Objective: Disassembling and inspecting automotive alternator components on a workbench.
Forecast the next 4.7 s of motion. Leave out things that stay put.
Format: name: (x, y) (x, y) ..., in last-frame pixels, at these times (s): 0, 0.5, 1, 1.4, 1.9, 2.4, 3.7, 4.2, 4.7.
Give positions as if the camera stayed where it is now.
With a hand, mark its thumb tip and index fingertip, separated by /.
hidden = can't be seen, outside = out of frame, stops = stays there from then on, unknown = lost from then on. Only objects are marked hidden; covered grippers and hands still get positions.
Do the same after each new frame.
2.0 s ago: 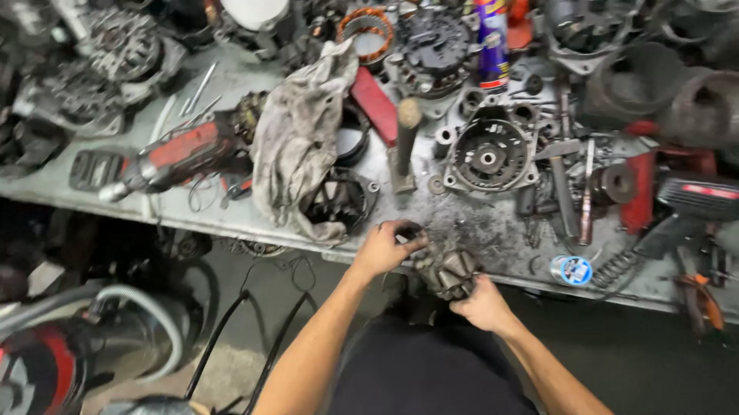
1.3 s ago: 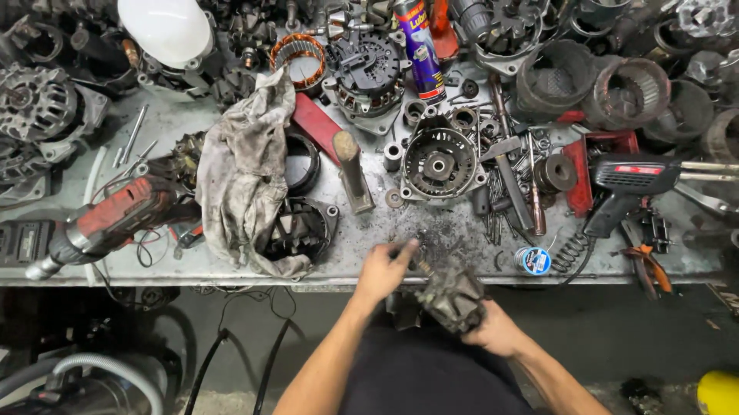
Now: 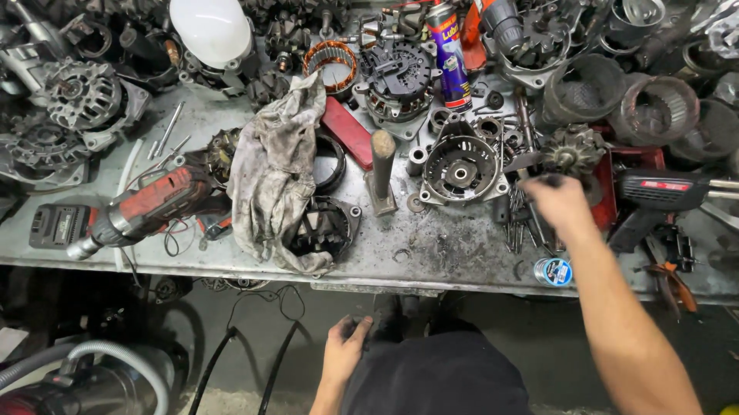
slotted aluminium alternator end housing: (462, 168) (459, 169) (469, 271) (475, 269) (477, 256) (471, 272) stops
dirty grey rag: (275, 175) (275, 175) (275, 175) (275, 175) (275, 175) (275, 175) (239, 240) (323, 257) (279, 253)
left hand: (367, 321)/(364, 337) (367, 316)/(366, 327) (425, 309)/(412, 258) (438, 250)/(432, 248) (427, 233)/(421, 251) (391, 230)/(379, 239) unknown
right hand: (525, 183)/(532, 183) (480, 209)/(476, 198) (508, 298)/(508, 256) (483, 250)/(482, 227) (449, 230)/(453, 219) (469, 250)/(475, 212) (284, 277)/(280, 244) (352, 337)/(351, 299) (553, 235)/(564, 230)

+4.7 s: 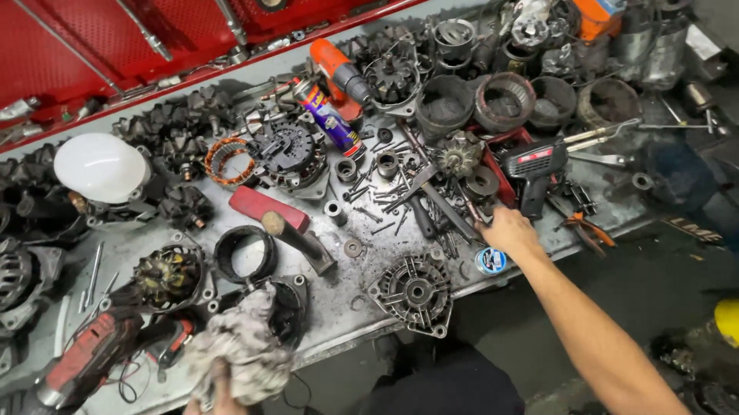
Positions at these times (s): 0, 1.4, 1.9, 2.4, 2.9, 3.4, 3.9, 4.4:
slotted aluminium alternator end housing: (415, 293) (416, 289) (426, 280) (430, 281) (429, 282) (425, 284) (423, 275) (423, 278)
dirty grey rag: (242, 348) (330, 284) (334, 276) (334, 277) (332, 275) (338, 277) (336, 276) (343, 280)
long brown-handled screwdriver: (477, 214) (472, 258) (460, 263) (463, 259) (469, 261) (430, 262) (420, 245) (405, 244)
left hand: (220, 364)/(226, 371) (414, 327)/(387, 264) (423, 308)/(399, 257) (420, 316)/(400, 258) (422, 316)/(399, 258) (421, 318)/(399, 261) stops
right hand: (480, 226)/(489, 218) (525, 230)/(510, 247) (511, 237)/(501, 259) (499, 226)/(499, 250) (508, 224)/(507, 229) (431, 254)/(429, 252) (452, 232)/(431, 255) (426, 252)/(426, 263)

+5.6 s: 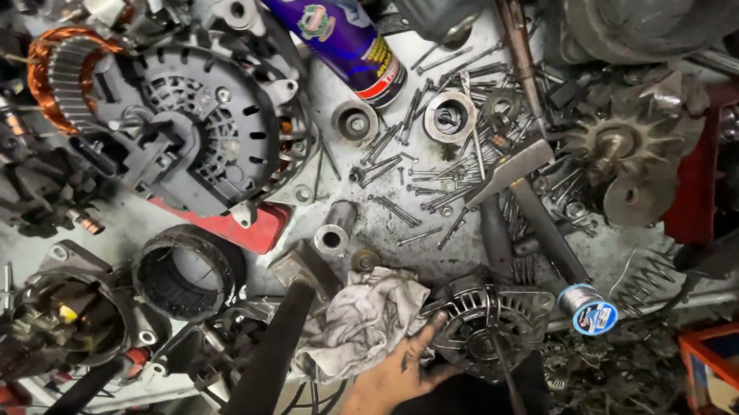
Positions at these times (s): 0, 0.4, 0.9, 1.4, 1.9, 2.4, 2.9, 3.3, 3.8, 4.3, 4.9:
slotted aluminium alternator end housing: (487, 326) (477, 325) (469, 332) (475, 364) (478, 362) (475, 367) (484, 375) (478, 333) (486, 369) stops
dirty grey rag: (361, 320) (358, 319) (342, 336) (332, 362) (334, 356) (328, 363) (337, 362) stops
long brown-handled screwdriver: (514, 390) outside outside hidden hidden hidden outside (476, 380) (501, 361) (508, 353) (527, 353)
left hand: (454, 373)/(435, 322) (457, 360)/(433, 306) (453, 358)/(430, 287) (457, 379)/(437, 299) (456, 374)/(437, 295) (457, 378)/(433, 299) (461, 377)/(435, 297) (430, 317)/(419, 256) (513, 325)/(505, 287) (493, 306)/(503, 260) (507, 318)/(509, 267)
right hand: (525, 389)/(533, 397) outside outside outside outside outside outside (450, 402)/(490, 349) outside outside outside

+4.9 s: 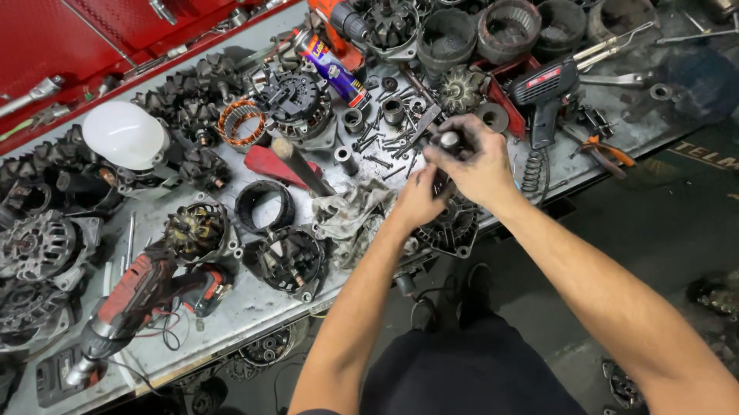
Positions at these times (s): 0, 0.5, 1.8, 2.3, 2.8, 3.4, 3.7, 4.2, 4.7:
long brown-handled screwdriver: (445, 161) (468, 160) (475, 181) (464, 183) (466, 189) (481, 193) (476, 198) (468, 207) (466, 188)
left hand: (453, 192)/(444, 163) (436, 204)/(427, 180) (454, 248)/(434, 184) (453, 260)/(437, 188) (450, 259)/(435, 185) (451, 258)/(434, 186) (452, 255)/(436, 186) (466, 210)/(464, 189) (483, 204)/(465, 173)
right hand: (423, 153)/(439, 130) (452, 132)/(462, 126) (467, 162)/(468, 181) (467, 195)/(469, 200) (482, 172)/(502, 164) (490, 192)/(500, 190) (483, 197)/(482, 201) (468, 198)/(474, 184) (474, 177)/(477, 166)

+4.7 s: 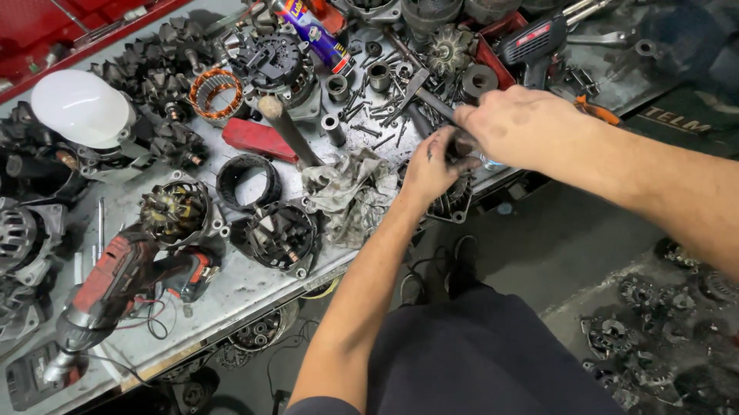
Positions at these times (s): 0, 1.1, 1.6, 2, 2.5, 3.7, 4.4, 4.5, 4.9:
long brown-handled screwdriver: (464, 148) (466, 144) (464, 142) (482, 138) (527, 133) (599, 221) (491, 173) (484, 173) (467, 160)
left hand: (480, 166)/(461, 134) (468, 167)/(463, 145) (475, 167)/(463, 134) (449, 181)/(448, 158) (448, 180)/(445, 165) (445, 176)/(447, 164) (438, 219)/(401, 165) stops
right hand: (477, 132)/(478, 121) (471, 157)/(465, 109) (466, 132)/(473, 102) (499, 86)/(491, 108) (551, 79)/(558, 85) (674, 179)/(668, 198) (517, 135)/(512, 165) (509, 140)/(507, 168) (458, 168)/(458, 167)

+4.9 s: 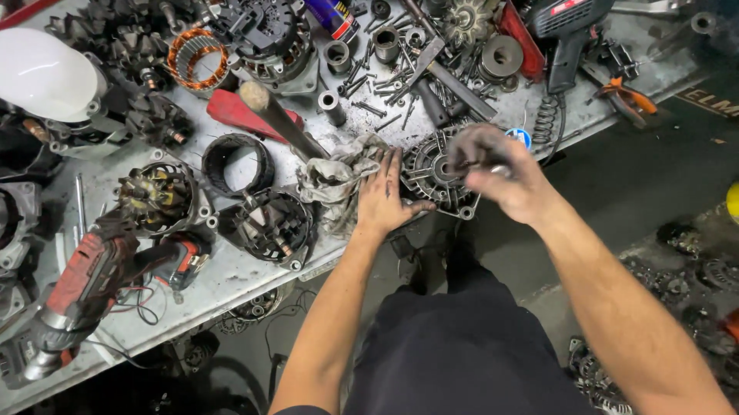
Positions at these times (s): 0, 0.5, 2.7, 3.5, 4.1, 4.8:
slotted aluminium alternator end housing: (442, 171) (447, 172) (454, 186) (445, 177) (432, 168) (439, 173)
dirty grey rag: (334, 182) (337, 182) (349, 185) (346, 179) (339, 182) (338, 179)
long brown-handled screwdriver: (476, 166) (461, 151) (461, 174) (468, 157) (460, 157) (452, 158)
left hand: (436, 209)/(399, 149) (432, 212)/(397, 149) (427, 206)/(409, 167) (423, 213)/(396, 155) stops
right hand: (465, 176)/(465, 172) (486, 159)/(488, 184) (553, 114)/(540, 134) (466, 159)/(478, 115) (462, 195)/(468, 204) (463, 147)/(478, 154)

